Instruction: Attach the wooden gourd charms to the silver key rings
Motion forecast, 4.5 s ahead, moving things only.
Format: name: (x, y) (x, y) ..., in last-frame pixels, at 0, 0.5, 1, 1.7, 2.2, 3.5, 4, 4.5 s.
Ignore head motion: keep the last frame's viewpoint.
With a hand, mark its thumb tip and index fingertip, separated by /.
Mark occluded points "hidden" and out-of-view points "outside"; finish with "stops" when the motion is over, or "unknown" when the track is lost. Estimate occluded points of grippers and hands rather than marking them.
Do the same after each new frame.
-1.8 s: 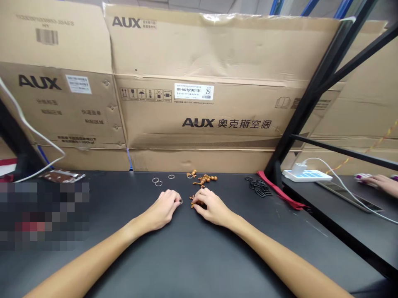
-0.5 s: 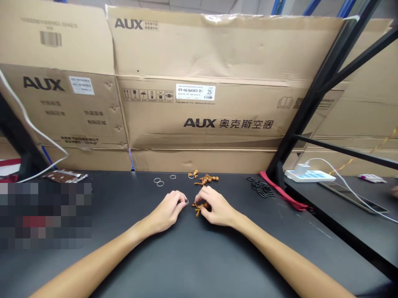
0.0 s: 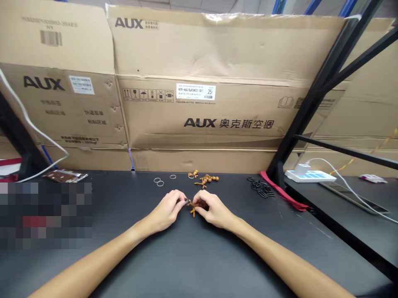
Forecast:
left hand: (184, 200)/(184, 205) (186, 203)/(187, 210) (187, 203)/(187, 209) (187, 200)/(185, 209) (188, 201)/(184, 212) (185, 210)/(184, 213) stops
right hand: (199, 208)/(196, 206) (197, 210)/(193, 210) (196, 209)/(192, 208) (193, 206)/(193, 206) stops

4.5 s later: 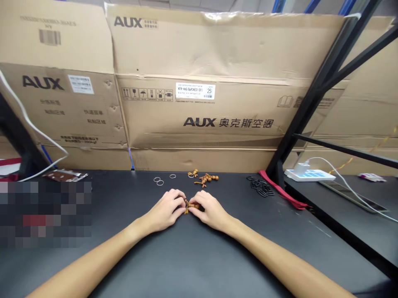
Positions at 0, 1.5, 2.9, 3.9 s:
silver key ring: (186, 204) (185, 206) (188, 178) (188, 178)
wooden gourd charm: (192, 207) (193, 205) (196, 176) (196, 176)
left hand: (185, 208)/(185, 211) (187, 211)/(184, 214) (186, 208)/(186, 199) (185, 208)/(186, 199)
right hand: (191, 208)/(191, 206) (190, 208)/(191, 207) (191, 208)/(189, 197) (191, 209)/(189, 195)

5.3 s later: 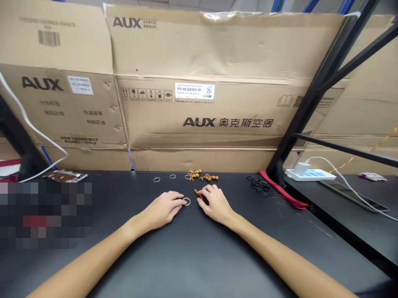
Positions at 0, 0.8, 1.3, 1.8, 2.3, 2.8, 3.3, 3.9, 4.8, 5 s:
wooden gourd charm: (200, 195) (198, 203) (194, 205) (193, 206) (192, 207) (192, 206) (190, 207) (191, 206) (194, 205) (194, 205)
left hand: (181, 205)/(189, 203) (185, 208)/(180, 211) (183, 204)/(182, 207) (185, 202)/(187, 207) (186, 203)/(188, 209) (186, 203)/(187, 209) (186, 203)/(187, 209) (186, 205)/(186, 210) stops
right hand: (200, 198)/(198, 196) (195, 204)/(195, 206) (194, 204)/(194, 207) (193, 204)/(194, 210) (193, 205)/(195, 210) (193, 204)/(194, 209) (191, 207)/(193, 210) (190, 207)/(193, 212) (192, 207)/(195, 211) (193, 205)/(196, 209)

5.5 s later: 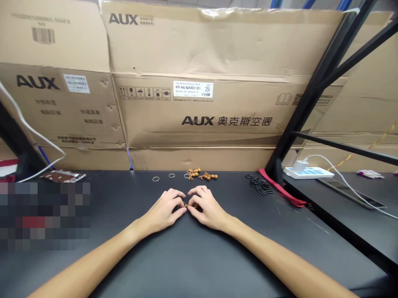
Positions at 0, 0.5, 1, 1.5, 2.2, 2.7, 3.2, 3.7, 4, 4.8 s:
silver key ring: (185, 205) (185, 205) (185, 204) (185, 204) (186, 207) (180, 171) stops
wooden gourd charm: (190, 206) (190, 206) (190, 205) (190, 204) (191, 203) (193, 189) (187, 175) stops
left hand: (184, 209)/(182, 211) (184, 208)/(183, 211) (185, 207)/(183, 211) (184, 207)/(184, 212) (187, 212)/(184, 213) (188, 212)/(187, 205) (182, 206)/(183, 196) (182, 206)/(183, 196) (182, 206)/(182, 195) (178, 192)/(174, 182)
right hand: (191, 207)/(192, 209) (191, 206)/(193, 209) (191, 206)/(192, 209) (192, 205)/(192, 207) (193, 203)/(194, 205) (191, 207)/(191, 203) (191, 208)/(188, 194) (190, 207)/(188, 193) (191, 207)/(188, 192) (202, 188)/(204, 181)

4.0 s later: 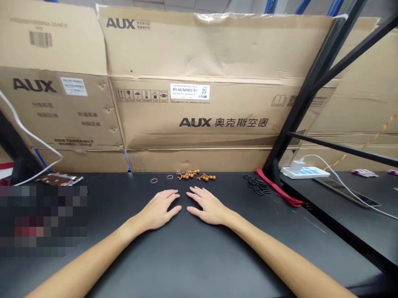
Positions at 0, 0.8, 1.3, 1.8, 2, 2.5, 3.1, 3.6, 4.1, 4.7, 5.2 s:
silver key ring: (170, 177) (170, 177) (169, 178) (178, 197) (176, 197) (186, 199) (186, 198) (184, 202) stops
wooden gourd charm: (204, 177) (205, 177) (198, 195) (194, 200) (194, 200) (194, 201) (194, 201) (193, 198) (190, 201) (191, 202) (190, 205)
left hand: (180, 207)/(181, 197) (177, 194)/(172, 184) (176, 193)/(173, 183) (178, 198)/(180, 202) (178, 198)/(177, 203) (186, 203)/(184, 209) (185, 203)/(185, 207) (184, 199)/(183, 206) (182, 199)/(181, 206) (184, 202)/(183, 208) (186, 204)/(186, 208)
right hand: (189, 209)/(186, 193) (200, 189)/(203, 182) (200, 196)/(202, 197) (196, 201)/(194, 200) (195, 201)/(191, 197) (192, 203)/(187, 201) (192, 202)/(188, 200) (193, 199)/(191, 198) (192, 201)/(191, 201) (191, 202)/(191, 202) (191, 203)/(187, 204)

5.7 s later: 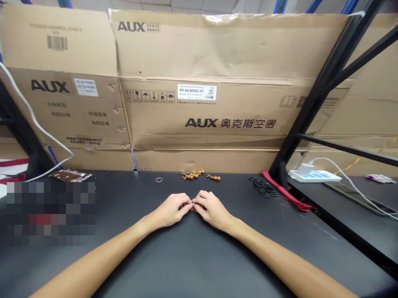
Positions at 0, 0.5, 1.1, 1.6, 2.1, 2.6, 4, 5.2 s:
wooden gourd charm: (195, 208) (196, 206) (196, 203) (197, 203) (198, 201) (197, 203) (203, 176) (203, 176)
silver key ring: (159, 180) (159, 180) (159, 180) (159, 180) (159, 180) (159, 180) (159, 180) (187, 203)
wooden gourd charm: (215, 178) (215, 178) (215, 178) (215, 178) (215, 178) (215, 178) (215, 178) (196, 203)
left hand: (193, 205)/(191, 211) (192, 205)/(192, 209) (193, 206)/(191, 210) (190, 205)/(191, 210) (190, 205)/(191, 210) (190, 206)/(191, 210) (188, 205)/(188, 195) (188, 203)/(186, 208)
right hand: (194, 205)/(191, 206) (195, 203)/(196, 206) (197, 204)/(196, 204) (196, 204)/(196, 206) (196, 203)/(196, 205) (195, 204)/(196, 205) (199, 201)/(198, 191) (197, 201)/(193, 203)

